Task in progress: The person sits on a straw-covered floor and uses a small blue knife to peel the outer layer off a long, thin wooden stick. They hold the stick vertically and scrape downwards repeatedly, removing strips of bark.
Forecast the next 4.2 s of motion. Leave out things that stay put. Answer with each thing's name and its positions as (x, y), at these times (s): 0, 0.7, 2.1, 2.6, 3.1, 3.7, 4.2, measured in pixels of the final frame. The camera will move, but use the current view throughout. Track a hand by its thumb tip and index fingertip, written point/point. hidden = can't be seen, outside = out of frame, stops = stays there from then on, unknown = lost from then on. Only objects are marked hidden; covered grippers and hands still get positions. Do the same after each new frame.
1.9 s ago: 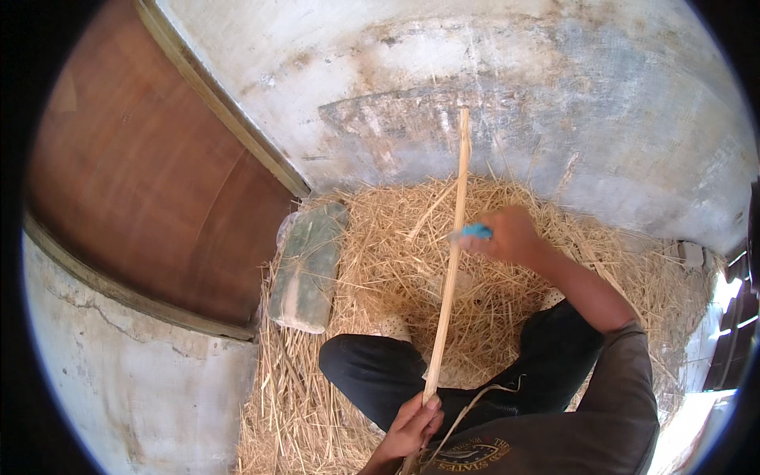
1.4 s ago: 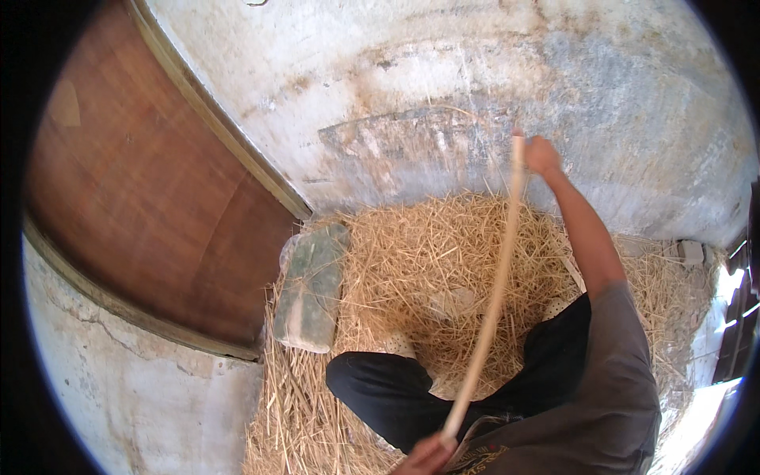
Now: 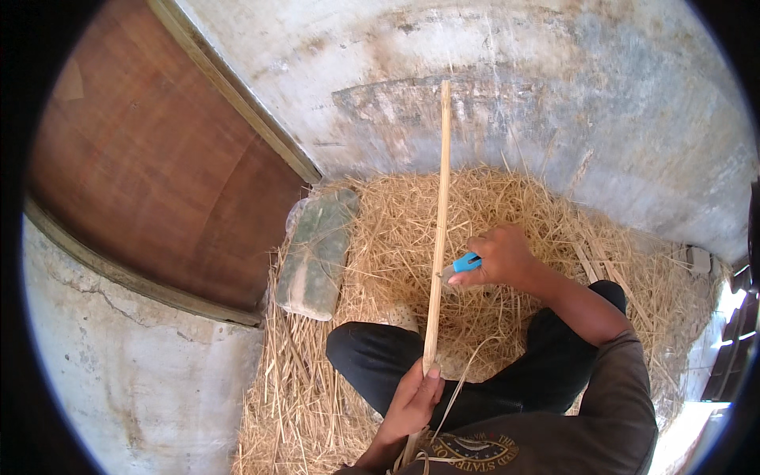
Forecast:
long thin wooden stick: (438, 264) (447, 269) (427, 260) (457, 271) (450, 266) (494, 268) (454, 258)
small blue knife: (462, 265) (463, 266) (459, 288) (473, 254) (458, 307) (531, 147) (501, 237)
left hand: (436, 366)/(444, 374) (442, 379)/(445, 381) (421, 320)/(427, 339) (440, 342)/(447, 359) (443, 362)/(451, 371) (454, 407)/(465, 399) (442, 352)/(445, 366)
right hand: (452, 280)/(484, 260) (455, 287)/(490, 263) (456, 301)/(485, 283) (458, 285)/(491, 273) (456, 310)/(487, 288) (517, 146)/(541, 160) (492, 245)/(520, 245)

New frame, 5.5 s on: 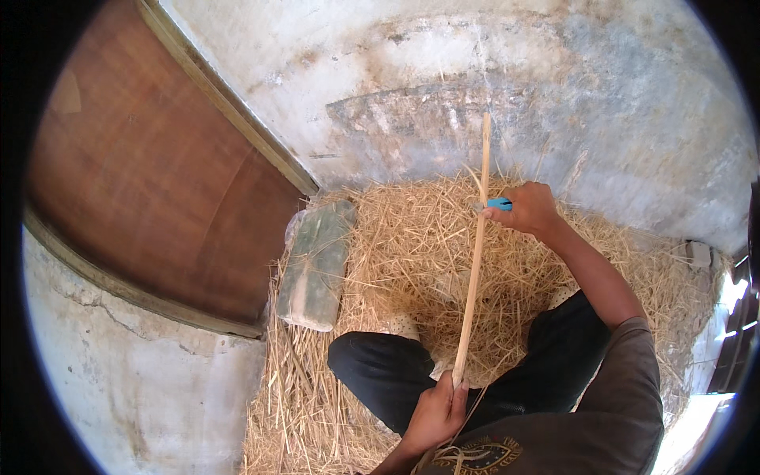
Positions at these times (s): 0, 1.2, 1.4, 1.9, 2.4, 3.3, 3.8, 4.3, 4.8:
long thin wooden stick: (474, 279) (446, 275) (443, 274) (438, 279) (435, 283) (453, 291) (477, 315) (436, 274) (444, 284)
small blue knife: (496, 204) (462, 270) (451, 325) (453, 312) (452, 302) (468, 268) (570, 167) (456, 310) (460, 272)
left hand: (466, 384)/(456, 385) (447, 376)/(444, 370) (446, 374)/(440, 370) (439, 365)/(432, 362) (433, 366)/(428, 365) (443, 386)/(435, 376) (442, 426)/(433, 421) (436, 376)/(445, 374) (443, 382)/(440, 378)
right hand: (486, 209)/(516, 208) (454, 304)/(486, 288) (452, 324)/(484, 303) (448, 325)/(483, 305) (445, 314)/(481, 300) (461, 270)/(499, 265) (552, 164)/(573, 183) (453, 320)/(486, 298) (453, 291)/(481, 277)

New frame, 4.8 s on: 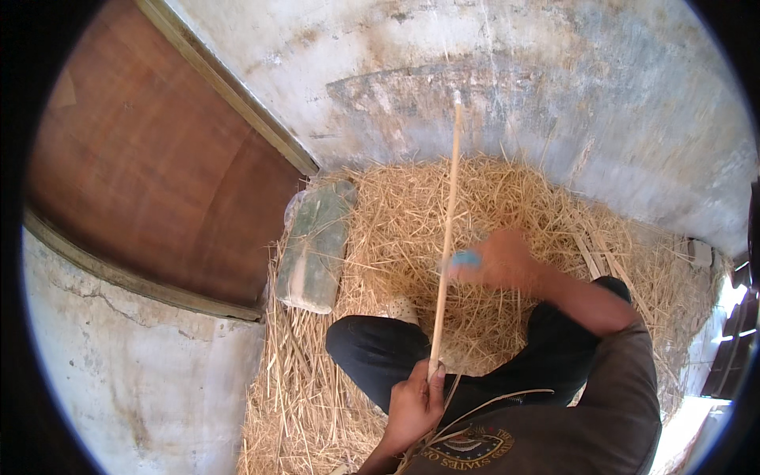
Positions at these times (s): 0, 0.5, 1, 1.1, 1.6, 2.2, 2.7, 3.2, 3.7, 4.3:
long thin wooden stick: (444, 271) (441, 277) (485, 285) (500, 291) (443, 252) (442, 253) (463, 270) (530, 287) (436, 254) (440, 261)
small blue knife: (461, 259) (452, 299) (526, 164) (561, 147) (455, 301) (463, 257) (488, 202) (592, 117) (456, 294) (450, 295)
left hand: (441, 372)/(438, 368) (439, 378)/(434, 373) (455, 404)/(451, 398) (451, 418)/(448, 412) (435, 353)/(447, 358) (441, 357)/(448, 366) (451, 375)/(454, 384) (451, 421)/(456, 424) (437, 347)/(438, 357) (441, 359)/(431, 359)
right hand: (453, 278)/(483, 264) (448, 299)/(482, 283) (516, 160)/(544, 175) (547, 145)/(567, 166) (450, 315)/(484, 292) (453, 272)/(490, 257) (473, 217)/(506, 221) (554, 112)/(571, 140) (450, 309)/(481, 287) (445, 301)/(474, 284)

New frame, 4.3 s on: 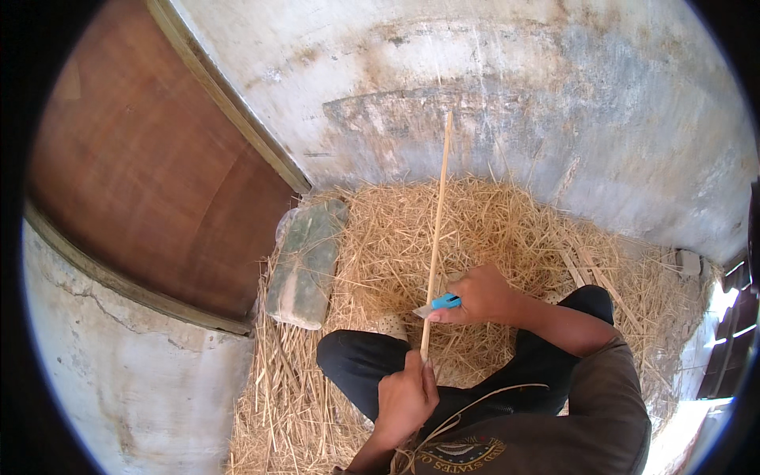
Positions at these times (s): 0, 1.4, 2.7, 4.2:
long thin wooden stick: (432, 271) (423, 272) (428, 270) (451, 283)
small blue knife: (442, 304) (449, 221) (444, 304) (480, 201)
left hand: (433, 365)/(424, 364) (423, 388)/(416, 384) (427, 366)/(426, 353) (439, 385)/(431, 366)
right hand: (437, 309)/(465, 293) (434, 234)/(473, 229) (437, 329)/(468, 308) (467, 203)/(502, 214)

